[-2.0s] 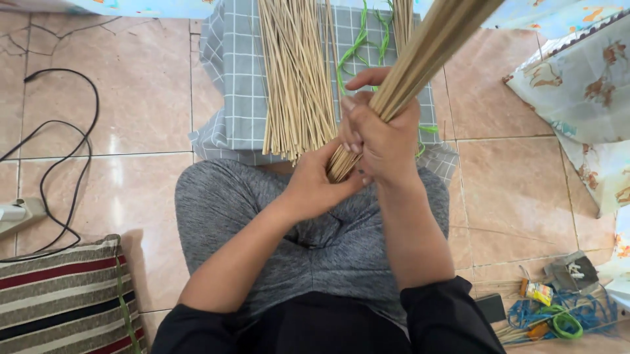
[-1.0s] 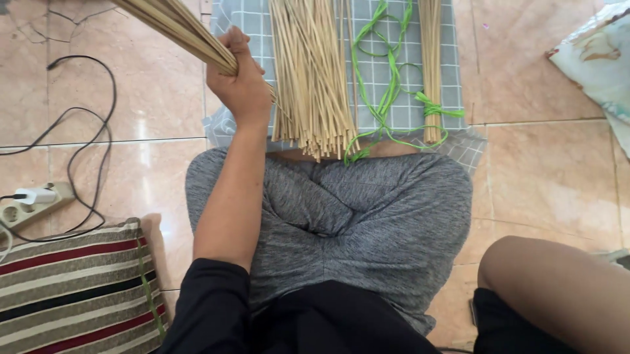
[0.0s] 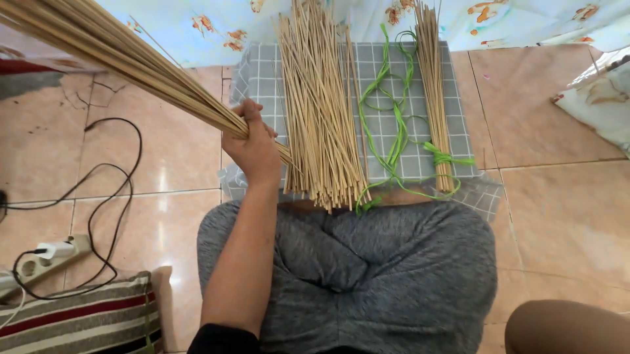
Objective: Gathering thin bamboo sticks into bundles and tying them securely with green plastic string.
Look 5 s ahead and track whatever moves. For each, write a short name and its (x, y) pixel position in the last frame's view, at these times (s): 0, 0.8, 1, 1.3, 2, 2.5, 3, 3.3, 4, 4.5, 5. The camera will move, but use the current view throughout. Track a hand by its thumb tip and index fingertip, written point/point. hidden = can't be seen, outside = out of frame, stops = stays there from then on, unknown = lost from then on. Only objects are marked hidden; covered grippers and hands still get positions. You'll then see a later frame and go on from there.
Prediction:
bundle of thin bamboo sticks: (138, 67) (140, 109) (144, 95) (141, 98) (245, 53) (287, 75) (234, 79) (296, 87) (200, 87) (204, 108) (255, 97)
green plastic string: (369, 138) (369, 138) (369, 138) (369, 138) (386, 170) (395, 158) (363, 199) (371, 225) (386, 221) (416, 223) (424, 222)
left hand: (246, 103)/(259, 111) (243, 108)/(253, 118) (242, 107)/(255, 117) (231, 93)/(245, 105) (277, 108)/(275, 131) (313, 134)/(314, 150) (295, 126)/(305, 133) (335, 150)/(340, 160) (281, 125)/(301, 136) (297, 140)/(308, 165) (332, 159)/(366, 171)
right hand: (493, 145)/(529, 131) (409, 151)/(417, 140) (400, 152)/(406, 142) (398, 151)/(402, 142) (378, 163)/(385, 149) (397, 158)/(393, 154) (389, 215)/(384, 211) (370, 184)/(376, 151) (371, 181)/(372, 157) (323, 207)/(324, 191) (320, 222)/(318, 217)

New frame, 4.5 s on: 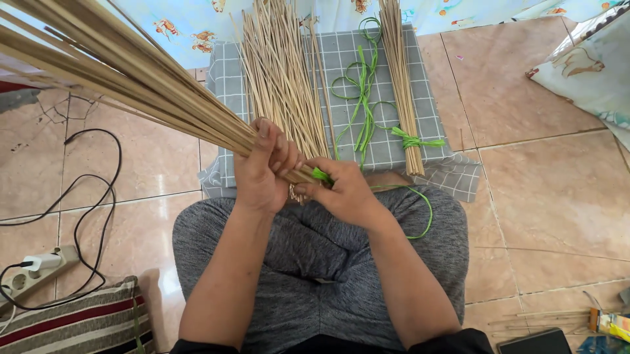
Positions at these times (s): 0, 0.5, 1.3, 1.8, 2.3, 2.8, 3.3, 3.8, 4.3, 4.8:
bundle of thin bamboo sticks: (167, 98) (216, 85) (134, 124) (129, 166) (146, 190) (155, 192) (197, 200) (163, 192) (161, 180) (172, 215)
green plastic string: (379, 189) (388, 188) (401, 188) (405, 187) (414, 191) (372, 213) (347, 192) (317, 180) (323, 181) (328, 163)
left hand: (260, 122)/(275, 146) (294, 136)/(331, 147) (233, 182)/(275, 181) (281, 196)/(280, 187) (295, 203)/(282, 190) (299, 209)/(291, 189) (342, 206)/(315, 193) (297, 158)/(284, 153) (285, 158)/(274, 155) (304, 169)/(296, 167)
right hand: (297, 186)/(298, 172) (297, 202)/(296, 198) (302, 193)/(316, 183) (304, 205)/(315, 188) (322, 202)/(308, 152) (353, 148)/(343, 156) (337, 152)/(324, 117) (345, 193)/(332, 181) (372, 209)/(353, 185) (342, 193)/(332, 191)

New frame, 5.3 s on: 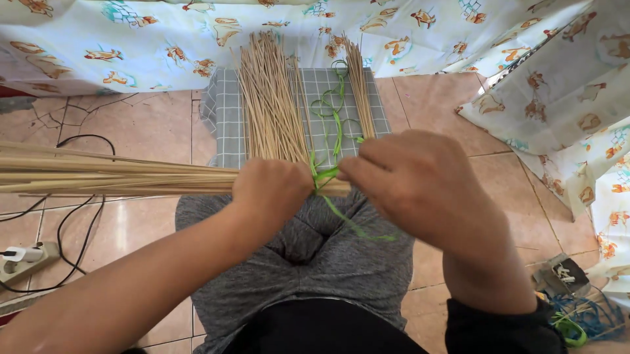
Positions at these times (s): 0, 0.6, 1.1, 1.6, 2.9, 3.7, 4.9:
bundle of thin bamboo sticks: (157, 177) (151, 199) (176, 217) (161, 191) (168, 225) (161, 223) (140, 210)
green plastic string: (321, 179) (295, 178) (322, 213) (311, 188) (316, 206) (299, 198) (279, 181)
left hand: (293, 176)/(283, 183) (268, 174)/(262, 183) (297, 206)/(285, 217) (279, 184)/(275, 192) (283, 201)/(279, 209) (275, 195)/(268, 210) (253, 179)/(252, 189)
right hand: (352, 168)/(351, 164) (311, 220)/(303, 217) (322, 200)/(314, 203) (345, 198)/(344, 197) (308, 194)/(306, 200) (309, 217)/(298, 218) (308, 229)/(302, 229)

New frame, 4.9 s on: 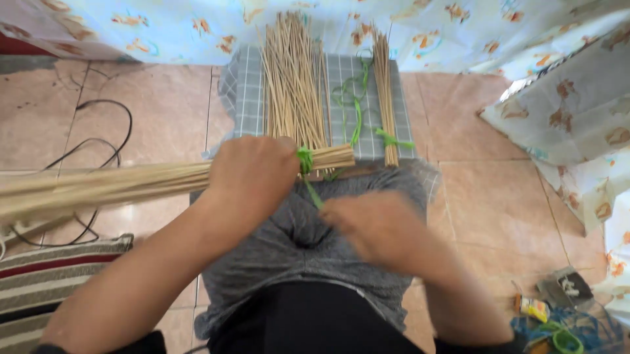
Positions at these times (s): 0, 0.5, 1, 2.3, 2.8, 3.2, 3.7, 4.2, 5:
bundle of thin bamboo sticks: (162, 180) (171, 173) (157, 187) (295, 278) (292, 272) (281, 264) (276, 245) (276, 248) (285, 258)
green plastic string: (305, 163) (310, 153) (305, 157) (352, 198) (337, 183) (319, 162) (313, 149) (305, 148) (314, 173)
left hand: (277, 158)/(275, 169) (283, 147)/(278, 161) (281, 163)/(274, 173) (357, 202)/(360, 197) (338, 189)/(333, 181) (321, 183)/(317, 178) (304, 158)/(300, 153) (305, 153)/(302, 144) (311, 158)/(321, 164)
right hand: (332, 216)/(325, 215) (335, 210)/(330, 208) (331, 202)/(322, 196) (361, 169)/(360, 173) (349, 174)/(351, 171) (326, 161)/(328, 153) (305, 151)/(302, 140) (309, 138)/(306, 153) (324, 172)/(316, 152)

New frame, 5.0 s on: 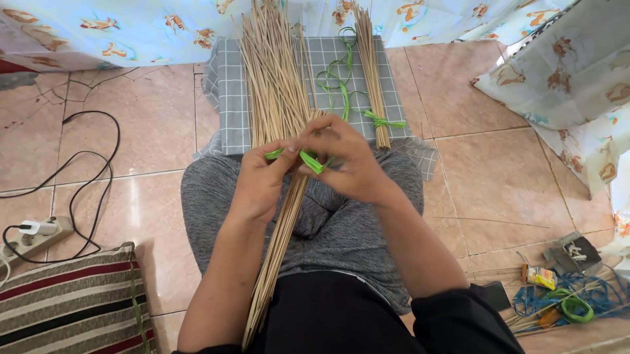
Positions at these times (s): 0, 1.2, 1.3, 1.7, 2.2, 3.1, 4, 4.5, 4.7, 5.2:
bundle of thin bamboo sticks: (280, 241) (310, 205) (315, 163) (419, 61) (388, 61) (383, 71) stops
green plastic string: (300, 157) (423, 136) (439, 145) (438, 136) (392, 115) stops
left hand: (296, 143)/(307, 149) (240, 163)/(216, 135) (205, 161)/(186, 144) (207, 176)/(204, 176) (199, 178)/(197, 174) (197, 166)/(193, 167) (273, 111)/(253, 105) (278, 107)/(253, 102) (275, 108)/(253, 101) (275, 109)/(244, 88)
right hand: (310, 156)/(297, 135) (411, 155)/(407, 143) (433, 167)/(434, 150) (413, 133)/(430, 120) (387, 118)/(390, 114) (391, 109)/(406, 98) (285, 134)/(289, 120) stops

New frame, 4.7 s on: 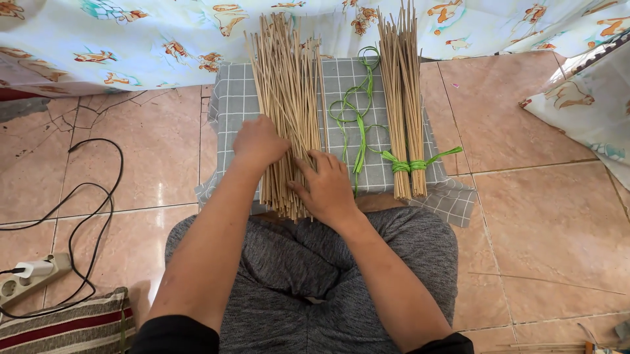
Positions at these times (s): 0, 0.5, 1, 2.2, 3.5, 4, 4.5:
bundle of thin bamboo sticks: (272, 110) (270, 107) (270, 108) (262, 114) (244, 108) (235, 90) (247, 94)
left hand: (286, 142)/(262, 133) (287, 140)/(254, 118) (283, 141)/(254, 113) (276, 140)/(261, 133) (269, 138)/(260, 128) (260, 128)/(247, 127) (269, 138)/(257, 131)
right hand: (289, 180)/(295, 159) (290, 179)/(296, 157) (291, 181)/(296, 159) (294, 184)/(298, 163) (303, 174)/(316, 141) (310, 180)/(316, 158) (274, 178)/(318, 104)

